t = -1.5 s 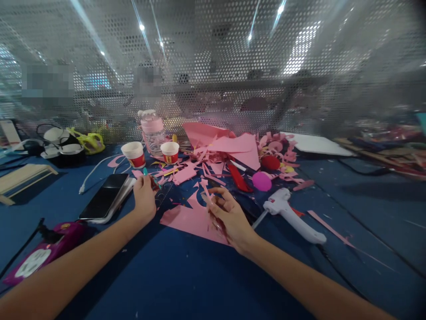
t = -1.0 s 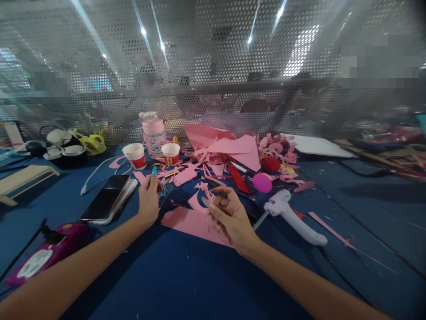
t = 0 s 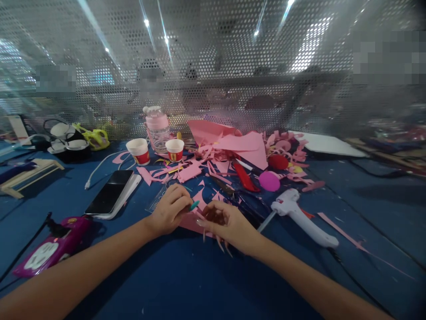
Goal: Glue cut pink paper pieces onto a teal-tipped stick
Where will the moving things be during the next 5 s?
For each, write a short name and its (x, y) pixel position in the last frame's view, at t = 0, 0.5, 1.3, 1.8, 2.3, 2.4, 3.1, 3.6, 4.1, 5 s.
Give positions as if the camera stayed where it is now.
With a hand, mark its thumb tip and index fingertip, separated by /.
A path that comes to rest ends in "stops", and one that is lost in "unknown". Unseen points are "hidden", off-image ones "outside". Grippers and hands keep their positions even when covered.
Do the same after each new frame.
thin pink paper strip: (205, 219) (206, 226) (204, 223) (210, 216) (207, 210) (207, 211) (216, 220) (212, 221) (214, 224) (209, 214)
left hand: (190, 205)/(193, 209) (195, 218)/(196, 222) (194, 224)/(196, 229) (196, 224)/(204, 198) (203, 217)/(207, 196) (203, 218)/(208, 199) (196, 203)/(198, 194) stops
right hand: (198, 223)/(202, 218) (193, 232)/(200, 232) (194, 234)/(195, 236) (200, 220)/(206, 213) (205, 220)/(212, 201) (203, 221)/(211, 201) (211, 204)/(209, 219) (204, 212)/(210, 228) (205, 212)/(211, 229) (208, 214)/(201, 199)

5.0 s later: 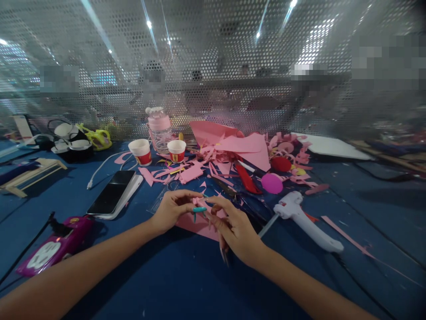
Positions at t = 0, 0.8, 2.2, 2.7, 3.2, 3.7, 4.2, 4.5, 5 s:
thin pink paper strip: (212, 216) (211, 215) (220, 236) (220, 238) (220, 238) (220, 236) (214, 231) (214, 230) (218, 219)
left hand: (200, 207)/(202, 197) (200, 209)/(200, 198) (199, 203)/(198, 183) (200, 204)/(201, 196) (200, 206)/(199, 198) (202, 211)/(198, 180) (204, 202)/(206, 200) (200, 202)/(201, 204) (188, 190)/(193, 196)
right hand: (210, 216)/(203, 201) (210, 217)/(200, 204) (205, 214)/(205, 216) (203, 216)/(205, 219) (202, 218)/(204, 221) (205, 216)/(209, 217) (201, 216)/(207, 215) (200, 217)/(206, 217) (211, 206)/(215, 210)

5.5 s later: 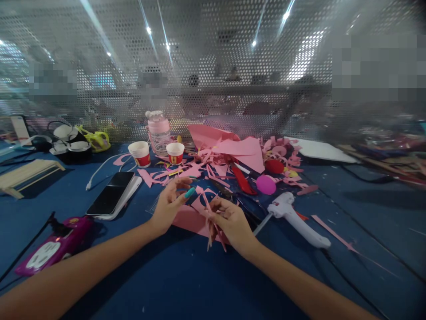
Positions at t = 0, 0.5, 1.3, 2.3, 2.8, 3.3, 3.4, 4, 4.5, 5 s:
thin pink paper strip: (213, 220) (210, 221) (200, 210) (199, 212) (200, 212) (201, 213) (201, 213) (204, 211) (203, 210) (198, 211)
left hand: (191, 191)/(190, 181) (203, 210)/(207, 203) (201, 204)/(198, 202) (195, 202)/(193, 210) (194, 202)/(192, 211) (191, 199)/(191, 207) (191, 198)/(191, 206) (182, 189)/(185, 195) (190, 191)/(191, 190) (196, 197)/(188, 208)
right hand: (203, 212)/(210, 211) (198, 223)/(209, 212) (196, 223)/(202, 217) (195, 225)/(206, 222) (195, 224)/(206, 223) (195, 222)/(203, 223) (195, 221)/(204, 223) (198, 218)/(207, 219) (198, 221)/(207, 219) (192, 227)/(205, 223)

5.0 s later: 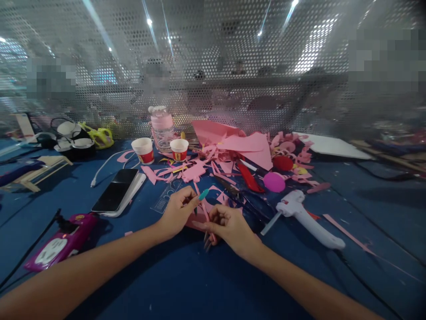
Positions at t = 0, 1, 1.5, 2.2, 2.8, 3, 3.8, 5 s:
left hand: (202, 195)/(193, 206) (197, 199)/(194, 208) (200, 204)/(200, 212) (193, 192)/(194, 191) (204, 199)/(196, 210) (205, 198)/(195, 209) (202, 197)/(194, 205) (202, 192)/(198, 203)
right hand: (199, 226)/(212, 222) (200, 220)/(211, 222) (201, 221)/(210, 223) (203, 219)/(214, 218) (198, 228)/(211, 222) (196, 227)/(211, 222) (204, 220)/(211, 222) (204, 224)/(215, 218)

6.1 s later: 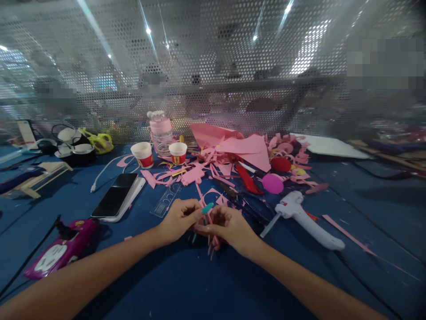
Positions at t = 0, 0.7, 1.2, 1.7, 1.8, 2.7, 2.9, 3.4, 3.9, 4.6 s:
left hand: (207, 210)/(199, 222) (208, 209)/(202, 212) (206, 204)/(197, 214) (207, 205)/(195, 215) (207, 205)/(195, 215) (208, 212)/(198, 216) (206, 207)/(198, 213) (201, 205)/(194, 217) (205, 226)/(201, 233) (190, 191)/(190, 204)

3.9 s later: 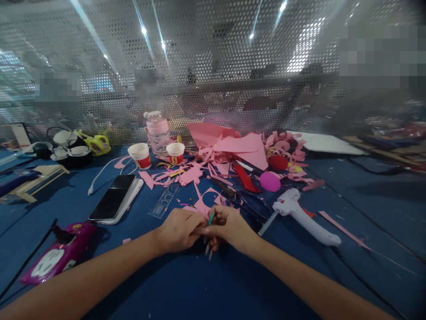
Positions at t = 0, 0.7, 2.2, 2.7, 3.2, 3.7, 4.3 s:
left hand: (203, 226)/(199, 232) (188, 191)/(189, 204) (189, 201)/(189, 209) (183, 187)/(186, 191) (187, 190)/(185, 208) (193, 196)/(191, 208) (194, 197)/(189, 208)
right hand: (199, 233)/(208, 222) (198, 233)/(209, 222) (191, 235)/(205, 228) (193, 233)/(206, 226) (194, 232)/(206, 227) (192, 235)/(204, 228) (190, 237)/(205, 229)

